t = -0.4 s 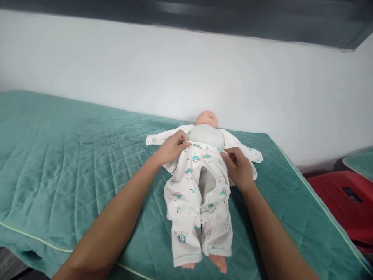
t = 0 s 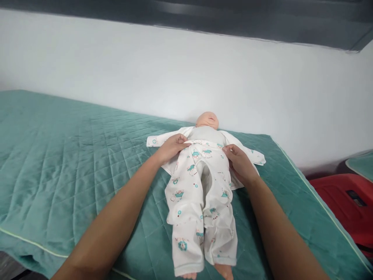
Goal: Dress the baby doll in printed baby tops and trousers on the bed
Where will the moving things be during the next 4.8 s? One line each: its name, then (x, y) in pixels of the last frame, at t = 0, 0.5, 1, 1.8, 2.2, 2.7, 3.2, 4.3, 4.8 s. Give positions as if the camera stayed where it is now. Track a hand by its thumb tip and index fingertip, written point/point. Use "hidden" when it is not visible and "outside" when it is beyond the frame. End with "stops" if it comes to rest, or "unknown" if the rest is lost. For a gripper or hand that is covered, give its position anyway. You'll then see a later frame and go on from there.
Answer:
left hand: (190, 144)/(185, 144) (188, 142)/(183, 144) (184, 139)/(181, 141) (190, 140)/(182, 150) (188, 144)/(184, 149) (182, 162)/(188, 158) (183, 156)/(183, 156) (196, 147)/(197, 147) (196, 153)/(197, 151)
right hand: (222, 147)/(225, 152) (221, 153)/(224, 153) (227, 148)/(229, 149) (223, 153)/(225, 159) (223, 154)/(227, 161) (224, 165)/(224, 164) (226, 164)/(229, 163) (220, 154)/(225, 152) (218, 161)/(214, 151)

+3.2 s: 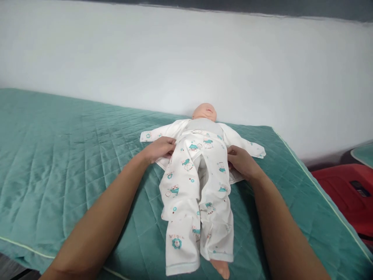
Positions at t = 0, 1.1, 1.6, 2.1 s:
left hand: (178, 151)/(178, 150) (191, 141)/(192, 141) (191, 148)/(193, 145) unknown
right hand: (224, 158)/(227, 157) (217, 148)/(222, 145) (215, 155)/(211, 145) (219, 149)/(217, 146)

